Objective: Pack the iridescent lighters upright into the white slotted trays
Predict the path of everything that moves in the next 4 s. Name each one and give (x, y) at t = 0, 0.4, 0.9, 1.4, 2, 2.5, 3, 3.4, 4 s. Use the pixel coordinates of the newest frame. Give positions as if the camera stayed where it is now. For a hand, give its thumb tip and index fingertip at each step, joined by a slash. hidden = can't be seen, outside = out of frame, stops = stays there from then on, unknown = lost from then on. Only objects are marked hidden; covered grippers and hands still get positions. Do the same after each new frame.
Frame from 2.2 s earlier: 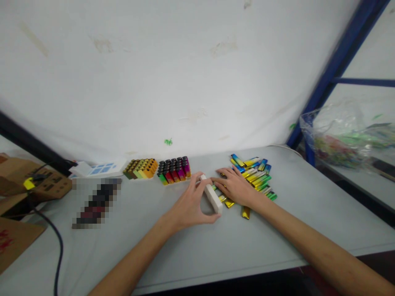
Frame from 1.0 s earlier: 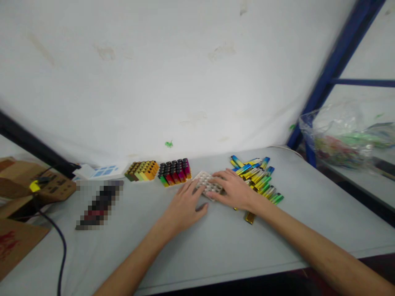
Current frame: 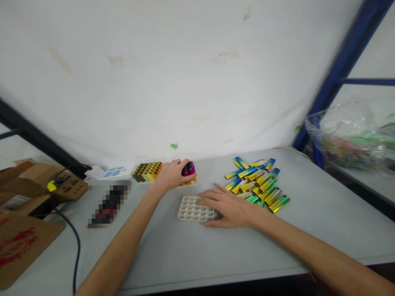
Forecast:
white slotted tray: (184, 181) (197, 185) (218, 186) (220, 184) (218, 187) (219, 185) (220, 186) (220, 189) (221, 189)
bunch of iridescent lighters: (185, 170) (200, 173) (225, 173) (221, 172) (217, 175) (224, 175) (230, 182) (232, 185) (235, 187)
left hand: (195, 175)/(189, 164) (209, 179)/(208, 167) (230, 182)/(231, 170) (224, 189)/(216, 156) (201, 192)/(192, 169) (225, 197)/(211, 167) (232, 198)/(221, 167) (232, 203)/(224, 169) (232, 205)/(226, 172)
right hand: (206, 225)/(196, 203) (222, 173)/(218, 171) (224, 171)/(225, 156) (218, 182)/(220, 156) (206, 176)/(208, 164) (213, 161)/(215, 162) (223, 162)/(223, 167) (226, 163)/(227, 167) (231, 164)/(231, 168)

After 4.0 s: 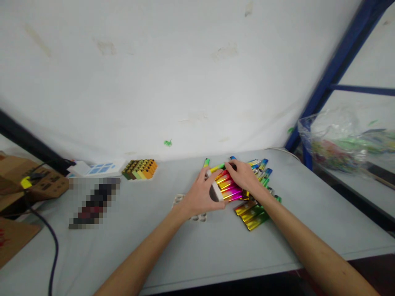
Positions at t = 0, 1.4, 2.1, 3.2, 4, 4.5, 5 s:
bunch of iridescent lighters: (229, 186) (229, 188) (229, 189) (234, 186) (234, 188) (237, 186) (238, 185)
right hand: (226, 163)/(225, 167) (219, 173)/(215, 175) (215, 177)/(213, 174) (214, 177)/(211, 175) (218, 178)/(220, 179) (215, 182)/(212, 182) (216, 184)/(214, 184)

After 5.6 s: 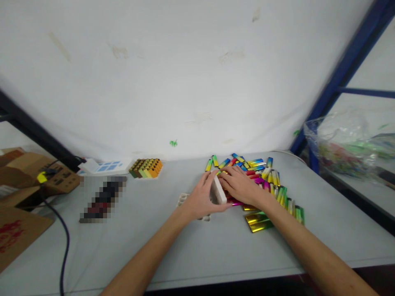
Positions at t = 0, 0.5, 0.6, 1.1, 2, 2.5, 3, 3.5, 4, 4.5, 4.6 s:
white slotted tray: (194, 208) (194, 208) (194, 208) (194, 208) (194, 208) (195, 201) (189, 200) (195, 205) (195, 200) stops
white slotted tray: (218, 189) (218, 189) (218, 190) (209, 189) (179, 179) (182, 178) (190, 212) (195, 217) (196, 209) stops
left hand: (231, 206)/(220, 170) (230, 207)/(222, 171) (229, 207)/(222, 172) (220, 206)/(214, 176) (192, 183)/(178, 178) (183, 188)/(180, 184) (173, 178)/(177, 180) (187, 222)/(192, 188) (189, 217)/(192, 192) (187, 214)/(191, 192) (186, 214)/(191, 192)
right hand: (221, 183)/(218, 183) (219, 185)/(215, 178) (218, 187)/(215, 180) (219, 186)/(219, 184) (207, 202)/(206, 196) (207, 212)/(204, 192) (200, 211)/(198, 190) (206, 226)/(199, 193) (209, 214)/(199, 187) stops

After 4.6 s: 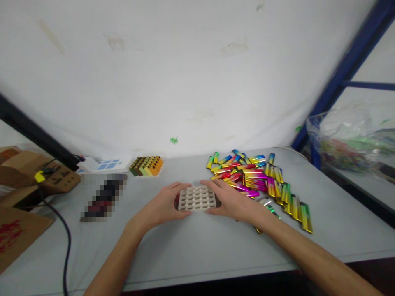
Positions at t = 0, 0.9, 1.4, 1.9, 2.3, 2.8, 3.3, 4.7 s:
white slotted tray: (197, 198) (195, 197) (196, 197) (196, 197) (195, 197) (195, 196) (189, 188) (196, 186)
white slotted tray: (197, 207) (195, 206) (195, 206) (195, 206) (195, 206) (196, 205) (190, 196) (198, 196)
left hand: (188, 211)/(193, 189) (188, 211)/(190, 188) (186, 210)/(190, 189) (186, 211)/(189, 190) (187, 210)/(190, 190) (187, 209)/(188, 185) (185, 200)/(183, 183) (190, 200)/(192, 181)
right hand: (210, 212)/(200, 184) (207, 212)/(198, 184) (206, 212)/(196, 185) (206, 212)/(197, 184) (206, 213)/(196, 186) (203, 211)/(198, 182) (251, 174)/(252, 175) (225, 164)/(226, 168)

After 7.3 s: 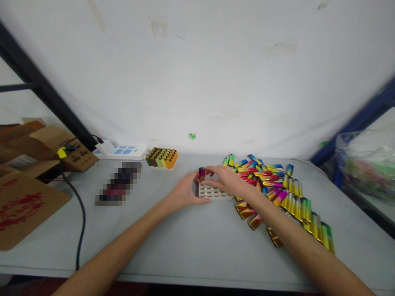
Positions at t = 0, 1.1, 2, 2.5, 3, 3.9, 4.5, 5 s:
magenta and gold lighter: hidden (241, 169) (243, 178) (239, 179) (211, 173) (203, 174) stops
red and gold lighter: hidden hidden hidden hidden hidden hidden (242, 188) (243, 179)
right hand: (205, 179)/(204, 171) (242, 174)/(236, 170) (232, 175)/(242, 190) (229, 177)/(236, 187) (208, 168)/(215, 178) (218, 177)/(220, 178) (248, 191)/(246, 189) (245, 181)/(242, 177)

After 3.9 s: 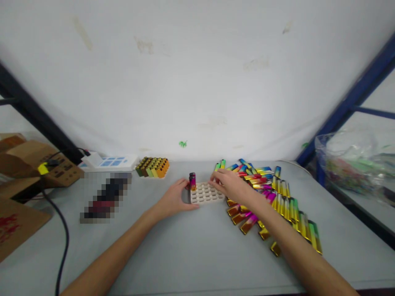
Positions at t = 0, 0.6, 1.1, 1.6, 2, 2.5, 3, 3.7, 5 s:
red and gold lighter: hidden (235, 193) (233, 185) (217, 176) (223, 187) (210, 185) (200, 189) (196, 188) (196, 188)
right hand: (209, 184)/(212, 185) (240, 196)/(238, 194) (234, 186)/(232, 182) (215, 170)/(210, 176) (212, 183)/(221, 197) (208, 186)/(206, 187) (201, 191)/(198, 189) (198, 189)/(198, 187) (297, 261)/(276, 241)

